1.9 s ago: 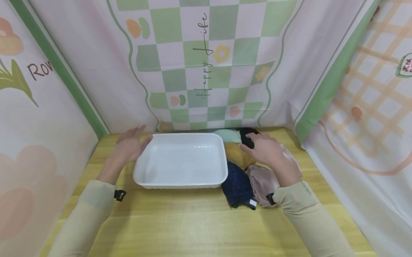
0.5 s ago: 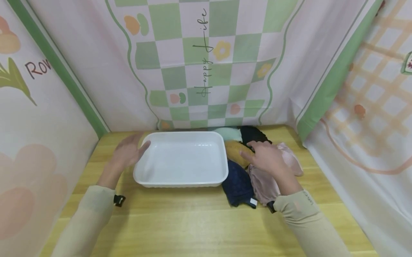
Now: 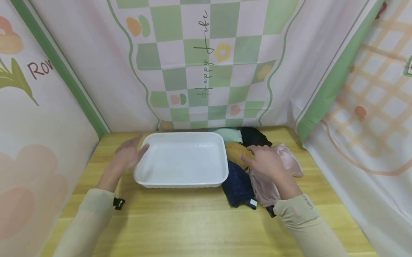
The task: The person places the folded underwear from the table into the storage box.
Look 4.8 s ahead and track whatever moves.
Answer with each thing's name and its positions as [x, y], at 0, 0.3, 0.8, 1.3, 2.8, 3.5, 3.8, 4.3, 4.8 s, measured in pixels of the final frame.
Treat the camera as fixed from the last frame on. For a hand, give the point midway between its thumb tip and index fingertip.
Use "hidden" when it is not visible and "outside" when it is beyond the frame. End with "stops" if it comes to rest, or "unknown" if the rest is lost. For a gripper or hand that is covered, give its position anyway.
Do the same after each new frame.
left hand: [153, 138] [152, 139] [152, 140] [152, 142] [152, 146] stops
right hand: [253, 152] [253, 154] [251, 156] [251, 159] [247, 171] [248, 172] [249, 173] [248, 175] [248, 180]

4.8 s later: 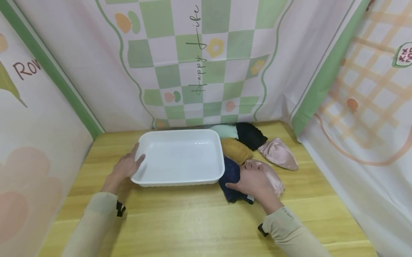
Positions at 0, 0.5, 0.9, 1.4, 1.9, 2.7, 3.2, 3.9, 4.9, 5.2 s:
navy blue folded bra: [232, 180] [233, 179] [234, 176] [236, 174] [239, 167] [241, 153] [242, 142] [231, 124] [195, 139] [191, 147]
right hand: [244, 176] [244, 179] [245, 180] [248, 178] [251, 172] [255, 153] [257, 145] [246, 129] [211, 143] [207, 150]

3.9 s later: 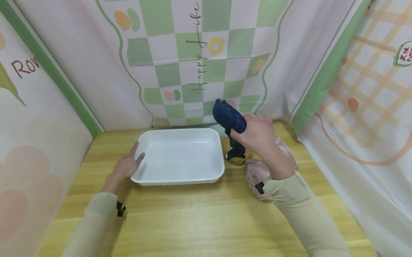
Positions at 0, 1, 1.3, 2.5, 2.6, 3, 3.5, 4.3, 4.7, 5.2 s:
navy blue folded bra: [232, 123] [196, 138] [192, 146] [196, 168] stops
right hand: [247, 128] [211, 142] [207, 150] [210, 168] [210, 167] [210, 165] [208, 157] [213, 151] [218, 149] [227, 148]

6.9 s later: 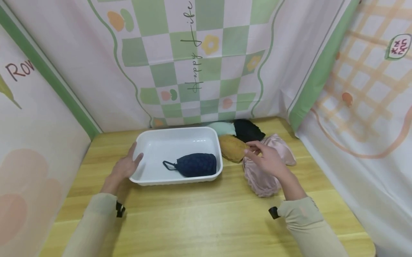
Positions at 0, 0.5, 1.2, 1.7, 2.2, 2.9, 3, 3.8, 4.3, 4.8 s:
pink satin folded bra: [261, 178] [261, 178] [261, 178] [261, 178] [258, 178] [259, 176] [259, 175] [259, 169] [255, 163] [248, 156]
right hand: [254, 148] [263, 152] [272, 159] [273, 167] [273, 173] [272, 175] [273, 175] [275, 172] [269, 164] [264, 159]

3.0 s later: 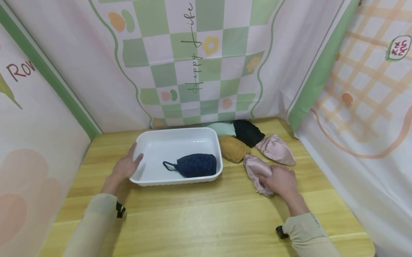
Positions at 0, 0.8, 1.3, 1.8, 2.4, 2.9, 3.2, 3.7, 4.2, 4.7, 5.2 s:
pink satin folded bra: [259, 173] [261, 168] [256, 161] [250, 154] [243, 149] [233, 146] [225, 145] [216, 145] [207, 147] [199, 152] [194, 158]
right hand: [272, 175] [274, 172] [269, 164] [264, 159] [257, 153] [248, 150] [241, 148] [233, 148] [225, 147] [217, 151] [212, 156]

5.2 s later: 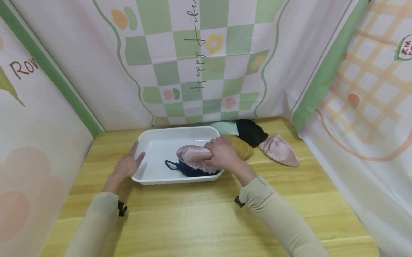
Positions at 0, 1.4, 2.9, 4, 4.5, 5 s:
right hand: [214, 156] [215, 145] [230, 134] [242, 134] [244, 135] [247, 138]

